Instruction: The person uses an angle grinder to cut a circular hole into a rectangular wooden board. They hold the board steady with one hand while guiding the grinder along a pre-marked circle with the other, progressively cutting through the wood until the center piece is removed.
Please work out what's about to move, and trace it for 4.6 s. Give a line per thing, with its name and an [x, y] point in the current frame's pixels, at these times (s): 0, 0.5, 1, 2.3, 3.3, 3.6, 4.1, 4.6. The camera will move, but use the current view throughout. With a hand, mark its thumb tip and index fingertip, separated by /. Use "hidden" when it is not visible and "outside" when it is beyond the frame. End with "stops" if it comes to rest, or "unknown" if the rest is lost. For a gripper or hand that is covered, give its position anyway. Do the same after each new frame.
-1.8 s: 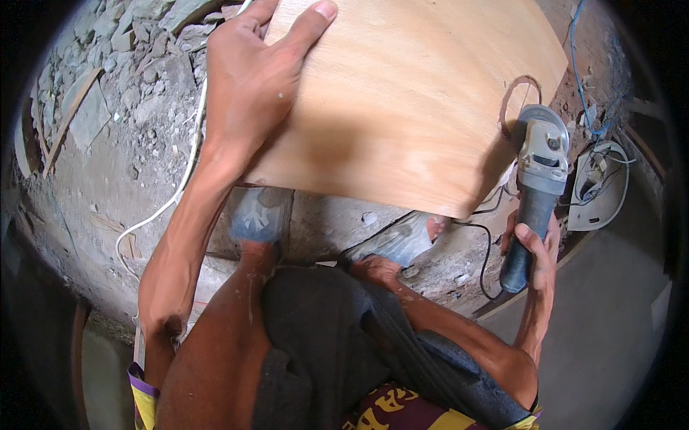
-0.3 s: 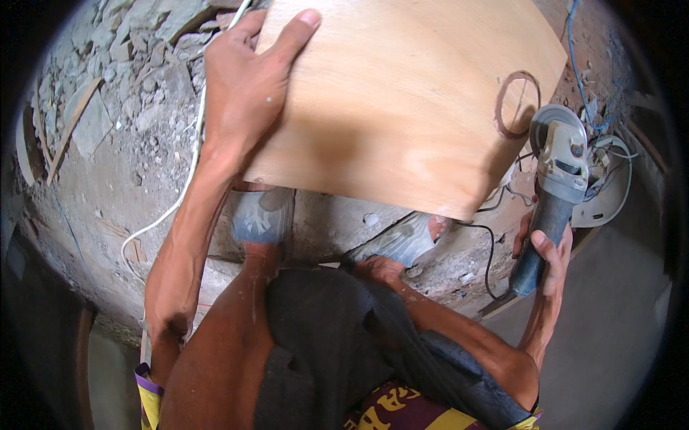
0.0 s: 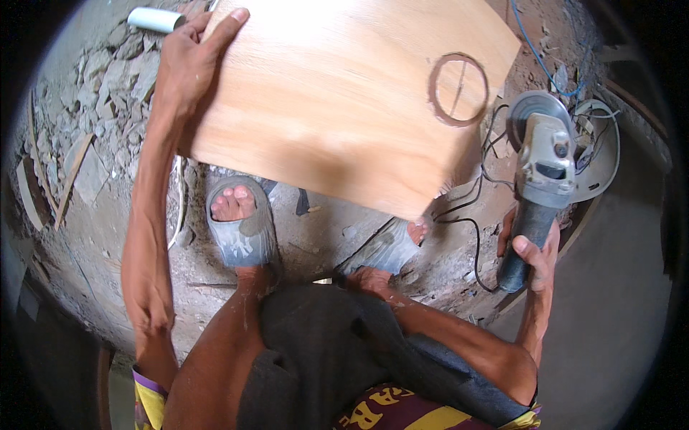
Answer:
wood-grain board with circular cut: [350, 91] [385, 59] [394, 58] [394, 47] [408, 53] [407, 55] [413, 57] [405, 54]
blue and gray angle grinder: [541, 188] [494, 201] [468, 197] [462, 184] [468, 178] [466, 175] stops
left hand: [241, 16]/[236, 24] outside outside outside outside outside outside outside
right hand: [518, 240]/[516, 205] [470, 247]/[494, 207] [455, 238]/[479, 207] [453, 228]/[477, 192] [457, 223]/[480, 188] [456, 221]/[479, 187] [457, 217]/[480, 187] [451, 217]/[473, 184]

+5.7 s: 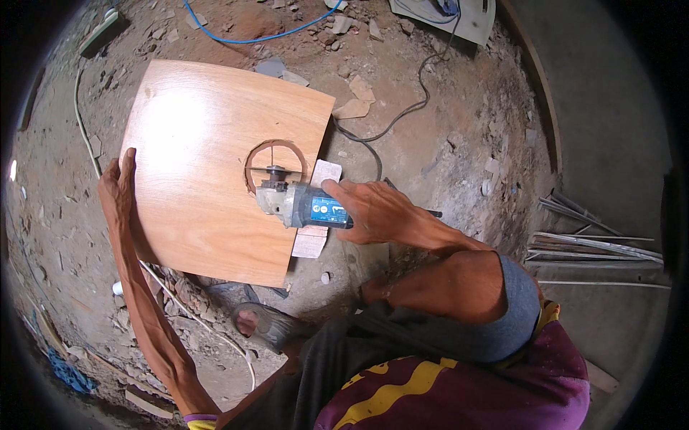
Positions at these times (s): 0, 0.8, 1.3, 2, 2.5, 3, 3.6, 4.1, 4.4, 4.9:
wood-grain board with circular cut: [221, 167] [223, 168] [223, 168] [226, 165] [218, 168] [220, 168] [220, 168] [225, 177] [227, 191] [232, 214]
blue and gray angle grinder: [298, 204] [302, 205] [303, 204] [307, 200] [309, 197] [310, 194] [310, 195] [352, 165] [347, 171] [344, 165]
left hand: [130, 150]/[127, 159] [130, 151]/[125, 161] [131, 151]/[128, 160] [137, 146]/[135, 166] [139, 145]/[136, 168] [141, 145]/[139, 164] [143, 145]/[140, 161] [138, 170]/[143, 183] [137, 194]/[144, 204] [187, 280]/[205, 283]
right hand: [343, 228]/[329, 187] [345, 231]/[329, 186] [349, 230]/[334, 188] [352, 228]/[342, 196] [347, 221]/[335, 187] [347, 223]/[332, 186] [348, 225]/[336, 186] [369, 225]/[360, 171] [362, 225]/[357, 193] [356, 221]/[354, 184]

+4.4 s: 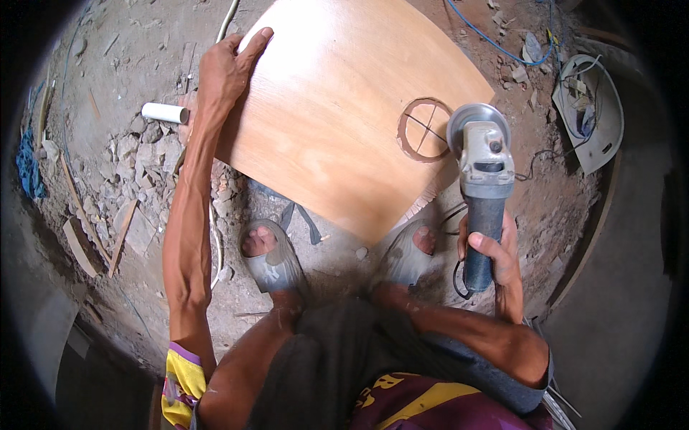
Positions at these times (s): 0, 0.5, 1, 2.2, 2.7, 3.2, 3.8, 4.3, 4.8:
wood-grain board with circular cut: [350, 110] [339, 133] [358, 152] [368, 162] [370, 163] stops
blue and gray angle grinder: [486, 186] [487, 180] [471, 182] [442, 185] [439, 183] [439, 182] [439, 177] stops
left hand: [269, 35]/[254, 54] [241, 156]/[249, 173] [307, 226]/[308, 223] [322, 261]/[333, 258] stops
right hand: [474, 236]/[469, 206] [469, 228]/[473, 198] [448, 223]/[472, 191] [428, 225]/[456, 191] [426, 222]/[453, 192] [427, 221]/[455, 191] [425, 215]/[452, 185] stops

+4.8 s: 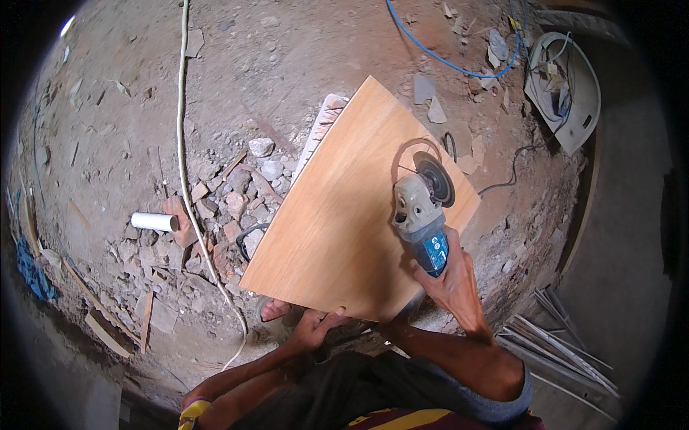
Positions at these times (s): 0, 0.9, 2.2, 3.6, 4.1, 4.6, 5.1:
wood-grain board with circular cut: [361, 210] [361, 209] [360, 211] [333, 213] stops
blue and gray angle grinder: [422, 223] [423, 216] [422, 210] [397, 211] [401, 213] stops
left hand: [338, 313]/[345, 306] [340, 310]/[348, 312] [342, 308]/[349, 317] [313, 309]/[317, 301] [313, 308]/[316, 303] stops

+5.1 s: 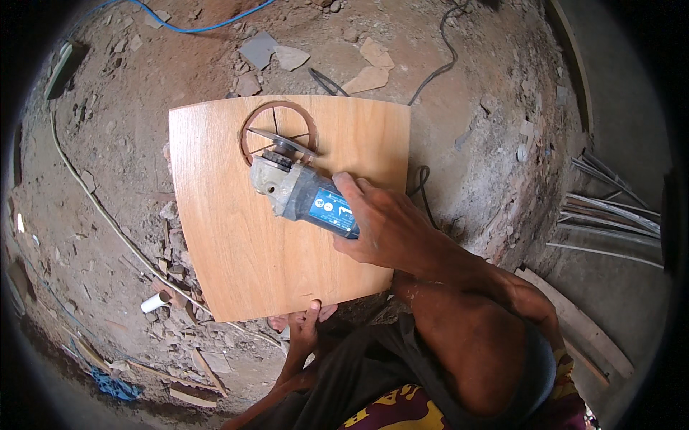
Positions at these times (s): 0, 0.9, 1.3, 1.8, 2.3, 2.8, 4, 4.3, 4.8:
wood-grain board with circular cut: [289, 204] [284, 196] [274, 202] [286, 194] [282, 191] [300, 177] [284, 188] [286, 177] [284, 176]
blue and gray angle grinder: [304, 193] [374, 146] [383, 116] [378, 105] [323, 151] [316, 199] [318, 247] [316, 250] [331, 250]
left hand: [314, 302]/[322, 299] [268, 296]/[284, 291] [189, 259]/[202, 254] [234, 277]/[248, 283] [297, 281]/[305, 268] [349, 265]/[365, 261] [265, 280]/[285, 281] [272, 280]/[285, 277] [276, 280]/[289, 278]
right hand: [342, 232]/[341, 183] [384, 208]/[394, 158] [383, 185]/[397, 132] [379, 183]/[391, 124] [344, 224]/[349, 157] [340, 256]/[336, 193] [344, 283]/[331, 242] [340, 284]/[327, 243] [345, 283]/[339, 241]

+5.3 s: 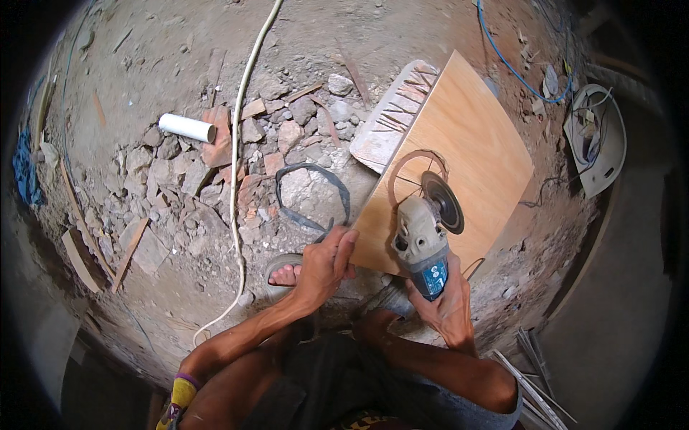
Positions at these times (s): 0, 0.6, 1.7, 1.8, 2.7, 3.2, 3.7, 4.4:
blue and gray angle grinder: [424, 247] [425, 245] [424, 240] [425, 240] [426, 235] [425, 231] [422, 228] [413, 222]
right hand: [410, 283]/[438, 249] [412, 281]/[439, 249] [410, 277]/[438, 247] [411, 277]/[439, 246] [413, 273]/[439, 237] [413, 271]/[438, 236] [412, 269]/[437, 233] [408, 269]/[432, 231]

